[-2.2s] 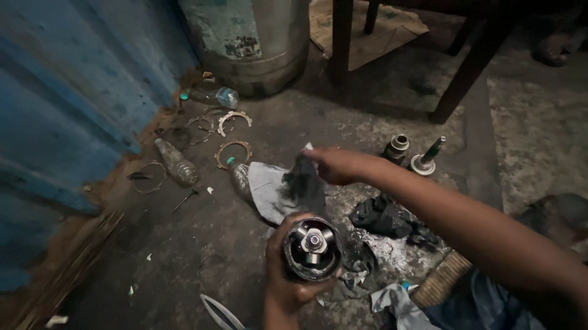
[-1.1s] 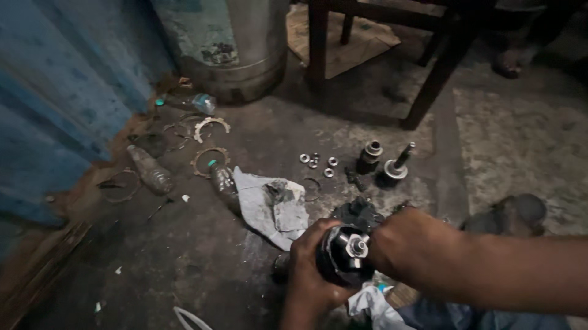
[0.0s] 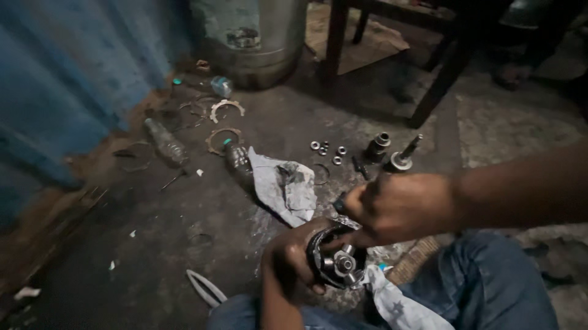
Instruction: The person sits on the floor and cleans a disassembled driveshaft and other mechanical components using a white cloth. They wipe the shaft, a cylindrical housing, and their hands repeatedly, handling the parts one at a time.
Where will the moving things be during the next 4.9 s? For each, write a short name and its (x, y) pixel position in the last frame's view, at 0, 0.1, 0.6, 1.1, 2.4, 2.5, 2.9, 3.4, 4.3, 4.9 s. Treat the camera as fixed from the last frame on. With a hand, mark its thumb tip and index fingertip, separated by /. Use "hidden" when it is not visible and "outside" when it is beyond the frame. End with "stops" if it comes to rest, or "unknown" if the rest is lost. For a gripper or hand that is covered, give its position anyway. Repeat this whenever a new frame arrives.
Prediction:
driveshaft with tripod joint and black boot: (338, 258) (340, 263) (328, 256) (288, 200) (281, 200) (279, 202) (270, 200) (269, 196) (236, 194) (261, 192)
stained white cloth: (284, 188) (284, 188) (284, 188) (284, 188) (284, 188) (284, 188) (284, 188) (284, 188) (279, 175) (322, 100)
small crumpled greasy rag: hidden hidden hidden (336, 241) (337, 237) (336, 239) (335, 217) (342, 211) stops
left hand: (327, 286)/(342, 245) (328, 290)/(342, 249) (315, 288)/(328, 251) (304, 234)/(293, 186) (300, 231)/(293, 188) (299, 232)/(292, 189) (291, 229)/(287, 185) (291, 225)/(283, 179) (263, 212)/(251, 181) (285, 213)/(273, 182)
right hand: (374, 221)/(328, 241) (380, 208)/(332, 248) (413, 211)/(376, 188) (354, 260)/(345, 239) (350, 261)/(355, 221) (338, 273)/(338, 221) (340, 236)/(337, 206) (356, 227)/(352, 200) (282, 209)/(280, 179) (325, 93)/(335, 68)

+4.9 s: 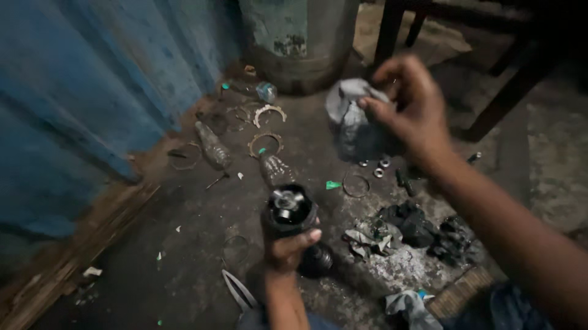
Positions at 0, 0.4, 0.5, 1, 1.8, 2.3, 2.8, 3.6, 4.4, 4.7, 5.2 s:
driveshaft with tripod joint and black boot: (290, 211) (307, 217) (311, 228) (333, 235) (297, 201) (302, 209) (306, 203) (305, 193) (318, 204) (317, 202) (337, 212)
stained white cloth: (360, 119) (349, 249) (354, 259) (357, 251) (495, 286) (322, 269) (325, 256) (351, 229) (357, 212) (353, 209) (363, 189)
left hand: (314, 236)/(303, 201) (340, 241)/(324, 192) (349, 243)/(336, 196) (368, 239)/(358, 204) (321, 226)/(305, 187) (330, 223)/(311, 200) (340, 217)/(320, 197) (342, 208)/(290, 176) (305, 208)/(296, 170) (309, 204)/(308, 167) (320, 212)/(325, 166)
right hand: (364, 109)/(376, 83) (380, 222)/(334, 185) (387, 227)/(325, 205) (364, 233)/(332, 221) (439, 202)/(424, 191) (306, 262)/(307, 248) (305, 249)/(313, 216) (345, 233)/(344, 214) (330, 227)/(327, 196) (328, 236)/(340, 207) (360, 177)/(351, 172)

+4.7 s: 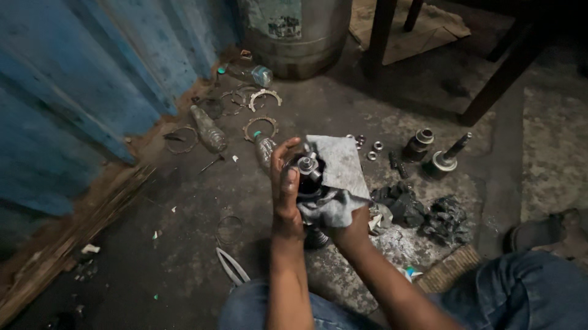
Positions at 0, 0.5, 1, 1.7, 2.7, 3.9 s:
driveshaft with tripod joint and black boot: (306, 176) (324, 185) (310, 165) (319, 185) (319, 179) (291, 168)
stained white cloth: (336, 179) (349, 158) (350, 185) (340, 198) (350, 182) (325, 191)
left hand: (295, 173)/(296, 141) (304, 179)/(313, 140) (296, 173)/(297, 138) (300, 179)/(308, 152) (310, 177)/(304, 155) (305, 170)/(283, 145)
right hand: (317, 211)/(329, 183) (348, 154)/(340, 150) (352, 172)/(335, 162) (325, 176)/(318, 166) (321, 171)/(329, 160) (303, 181)/(307, 166)

